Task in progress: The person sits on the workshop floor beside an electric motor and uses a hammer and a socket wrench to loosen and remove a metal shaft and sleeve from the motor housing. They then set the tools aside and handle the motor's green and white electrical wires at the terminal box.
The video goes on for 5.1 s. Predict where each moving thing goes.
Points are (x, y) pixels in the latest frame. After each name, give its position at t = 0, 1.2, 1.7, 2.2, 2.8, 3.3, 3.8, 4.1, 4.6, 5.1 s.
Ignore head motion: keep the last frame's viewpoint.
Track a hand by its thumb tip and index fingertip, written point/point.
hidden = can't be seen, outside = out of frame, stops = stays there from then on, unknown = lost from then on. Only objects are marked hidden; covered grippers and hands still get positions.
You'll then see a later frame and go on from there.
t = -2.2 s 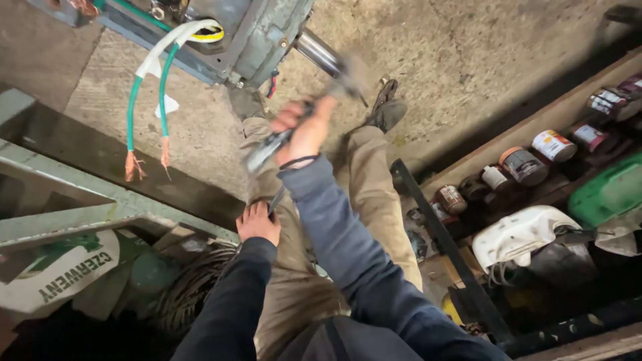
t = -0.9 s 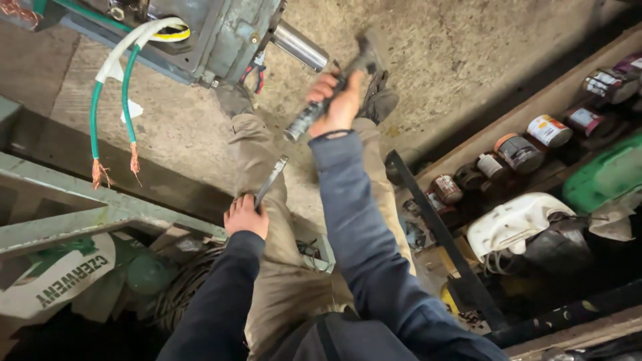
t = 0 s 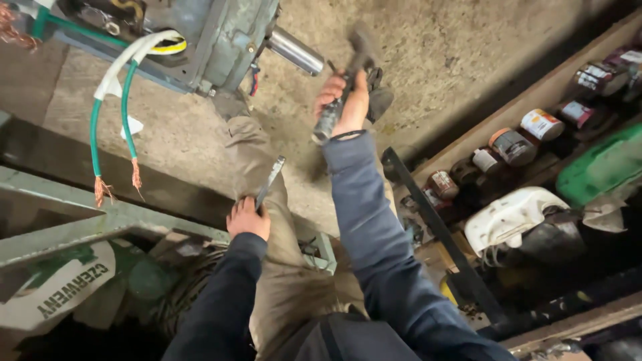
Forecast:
hammer with dark handle: (343, 86) (312, 90) (304, 165) (287, 147) (277, 131) (326, 126) (343, 105) (353, 93) (369, 73) (369, 73)
steel socket extension bar: (269, 185) (271, 183) (262, 181) (255, 189) (254, 198) (255, 172) (264, 174) (269, 171) (272, 190) (331, 328)
left hand: (262, 204)/(251, 200) (265, 205)/(255, 202) (254, 207)/(245, 200) (256, 211)/(246, 202) (260, 201)/(248, 194) (250, 199)/(240, 189) (266, 193)/(252, 191) (267, 192)/(255, 187) (263, 208)/(259, 189) (333, 338)/(335, 320)
right hand: (362, 69)/(345, 73) (326, 71)/(305, 83) (321, 149)/(304, 154) (296, 137)/(277, 149) (289, 120)/(270, 128) (320, 120)/(319, 130) unknown

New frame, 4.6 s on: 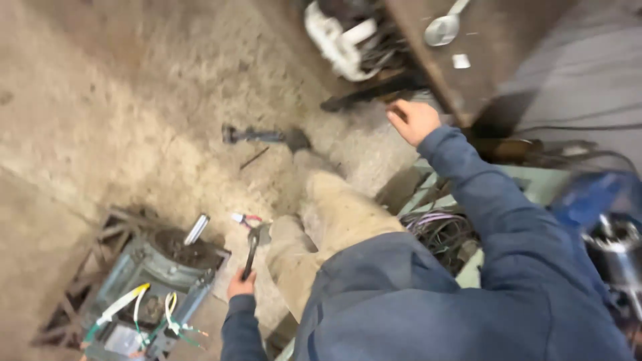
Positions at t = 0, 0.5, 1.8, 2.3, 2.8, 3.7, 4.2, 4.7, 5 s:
steel socket extension bar: (250, 257) (264, 279) outside (275, 262) (234, 242) (223, 230) (220, 225) (217, 222) (215, 218)
ratchet wrench with blue handle: (458, 8) outside (373, 331) (261, 218) (251, 198) (227, 183) (229, 181) (221, 181) (257, 190)
left hand: (256, 265)/(249, 263) (282, 275)/(275, 270) outside (269, 262)/(272, 254) (238, 239)/(239, 232) (223, 227)/(229, 220) (221, 221)/(225, 214) (217, 218)/(217, 211) (219, 211)/(216, 206)
right hand: (385, 114)/(386, 108) (469, 19)/outside outside/(380, 341) (294, 234)/(270, 230) (268, 210)/(262, 207) (260, 201)/(242, 198) (258, 199)/(240, 196) (246, 199)/(234, 193) (237, 172)/(250, 190)

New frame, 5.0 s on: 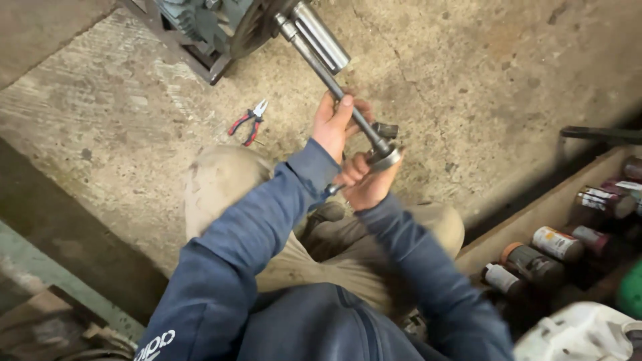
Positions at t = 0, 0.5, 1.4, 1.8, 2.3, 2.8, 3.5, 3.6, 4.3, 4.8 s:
steel socket extension bar: (330, 82) (327, 84) (327, 80) (327, 81) (326, 86) (325, 83) (325, 76) (324, 78) (319, 109) (339, 80)
ratchet wrench with blue handle: (356, 173) (392, 148) (355, 169) (421, 115) (354, 175) (433, 113) (456, 106) (468, 104) (446, 121) (481, 75)
left hand: (348, 96)/(355, 92) (347, 95)/(348, 97) (350, 86)/(351, 86) (345, 88)/(344, 88) (354, 93)/(348, 85) (355, 101)/(348, 89) (363, 111)/(367, 118) (363, 110)/(365, 116) (352, 119)/(362, 138) (392, 105)/(381, 104)
right hand: (412, 149)/(369, 163) (391, 142)/(381, 144) (419, 139)/(381, 150) (382, 163)/(395, 132) (407, 152)/(364, 176) (382, 130)/(394, 127) (475, 92)/(491, 75) (491, 83)/(510, 69) (474, 97)/(480, 80) (505, 60)/(514, 36)

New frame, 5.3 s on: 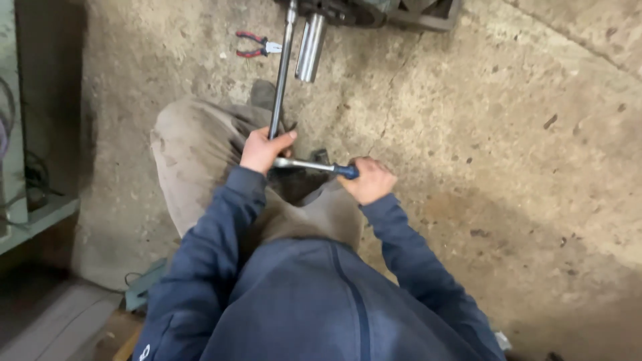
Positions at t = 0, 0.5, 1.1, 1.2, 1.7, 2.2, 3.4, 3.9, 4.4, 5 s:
steel socket extension bar: (282, 80) (285, 90) (278, 84) (284, 86) (273, 86) (314, 113) (322, 100) (324, 99) (323, 102) (326, 94)
ratchet wrench with blue handle: (331, 168) (330, 183) (294, 160) (315, 164) (308, 179) (349, 201) (359, 190) (357, 181) (290, 162) (331, 163)
left hand: (293, 137)/(288, 145) (286, 135)/(285, 147) (279, 138)/(271, 146) (284, 139)/(282, 148) (267, 133)/(265, 142) (306, 157)/(306, 166) (316, 140)/(316, 154) (323, 139)/(320, 147) (321, 140)/(320, 147) (325, 138)/(325, 143)
right hand: (336, 177)/(350, 166) (337, 190)/(350, 173) (298, 166)/(301, 150) (315, 172)/(318, 155) (321, 191)/(336, 180) (358, 207)/(370, 199) (365, 200)/(380, 185) (364, 186)/(375, 176) (310, 155)/(309, 160) (348, 171)/(352, 153)

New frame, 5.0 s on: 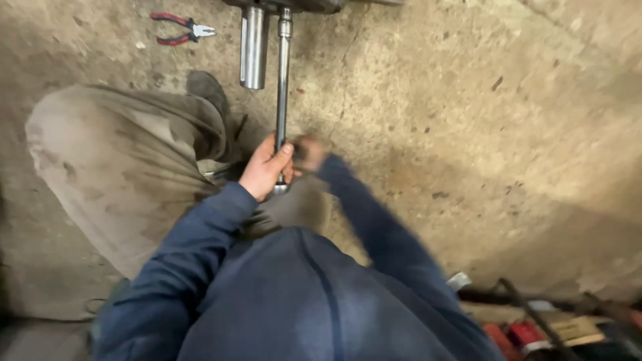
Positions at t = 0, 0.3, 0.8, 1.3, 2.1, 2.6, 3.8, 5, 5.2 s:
steel socket extension bar: (282, 97) (284, 104) (288, 93) (294, 107) (289, 105) (291, 105) (295, 100) (284, 128) (285, 123)
ratchet wrench with blue handle: (295, 162) (310, 172) (284, 166) (342, 197) (334, 193) (329, 183) (335, 177) (338, 201) (333, 196)
left hand: (288, 148)/(288, 152) (292, 151)/(289, 154) (291, 141)/(286, 145) (298, 147)/(293, 150) (295, 143)/(291, 145) (297, 144)/(293, 147) (302, 138)/(296, 142) (294, 159)/(292, 162) (290, 144)/(290, 153)
right hand: (314, 169)/(315, 149) (317, 173)/(318, 154) (280, 153)/(283, 156) (363, 194)/(368, 187) (354, 191)/(358, 182) (342, 185)/(342, 169) (359, 176)/(360, 166) (368, 198)/(369, 190) (359, 197)/(360, 188)

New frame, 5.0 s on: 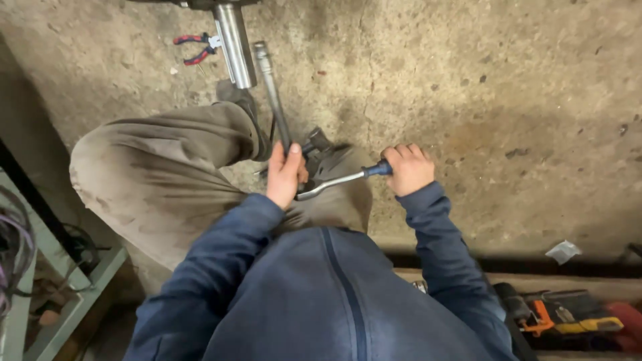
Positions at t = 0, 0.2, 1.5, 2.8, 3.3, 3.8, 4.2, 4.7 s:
steel socket extension bar: (278, 112) (285, 105) (265, 71) (276, 71) (276, 80) (261, 83) (266, 68) (291, 72)
ratchet wrench with blue handle: (356, 175) (354, 171) (288, 132) (331, 137) (336, 148) (315, 144) (300, 130) (356, 153)
left hand: (295, 142)/(296, 145) (294, 126)/(298, 135) (277, 91)/(280, 100) (286, 83)/(286, 95) (283, 88)/(281, 97) (276, 91)/(274, 96) (285, 88)/(282, 94) (299, 79)/(298, 84)
right hand: (390, 166)/(388, 157) (384, 166)/(383, 156) (313, 109)/(297, 113) (354, 134)/(355, 132) (365, 146)/(365, 144) (339, 137)/(347, 128) (324, 134)/(326, 129) (406, 137)/(404, 132)

